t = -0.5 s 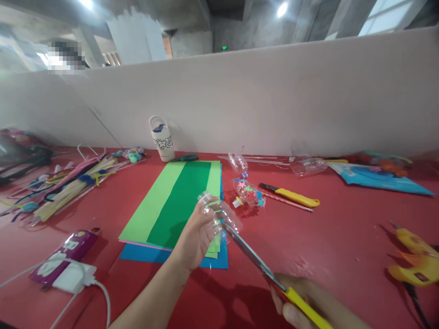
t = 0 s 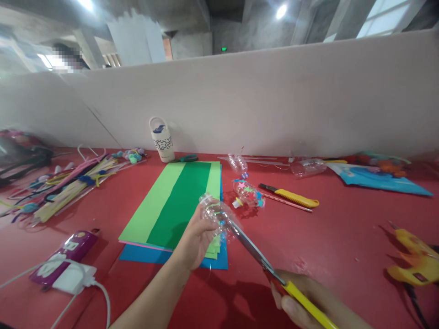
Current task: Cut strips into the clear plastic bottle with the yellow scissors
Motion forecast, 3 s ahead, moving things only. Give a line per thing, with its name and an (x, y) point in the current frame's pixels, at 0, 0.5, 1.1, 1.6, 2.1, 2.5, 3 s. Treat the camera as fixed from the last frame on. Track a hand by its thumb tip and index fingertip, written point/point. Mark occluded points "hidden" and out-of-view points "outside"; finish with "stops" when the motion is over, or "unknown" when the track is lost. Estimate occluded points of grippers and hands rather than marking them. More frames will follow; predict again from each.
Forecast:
yellow-handled scissors: hidden (279, 279) (279, 275) (283, 267) (300, 242) (297, 246) (286, 248)
left hand: (217, 224)/(216, 204) (214, 212)/(215, 202) (215, 213)/(215, 196) (208, 211)/(212, 200) (211, 206)/(218, 206) (211, 208)/(216, 205) (213, 211)/(218, 205)

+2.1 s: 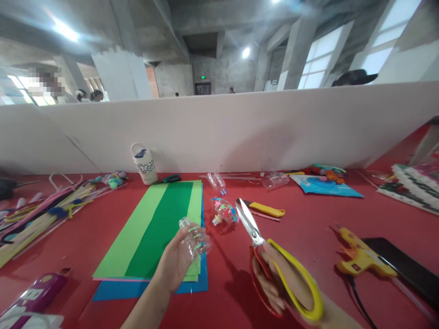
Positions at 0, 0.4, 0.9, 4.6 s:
yellow-handled scissors: (267, 252) (264, 256) (259, 260) (255, 296)
right hand: (260, 239)/(256, 273) (258, 247)/(256, 282) (254, 250)/(255, 287) (256, 311)/(274, 326)

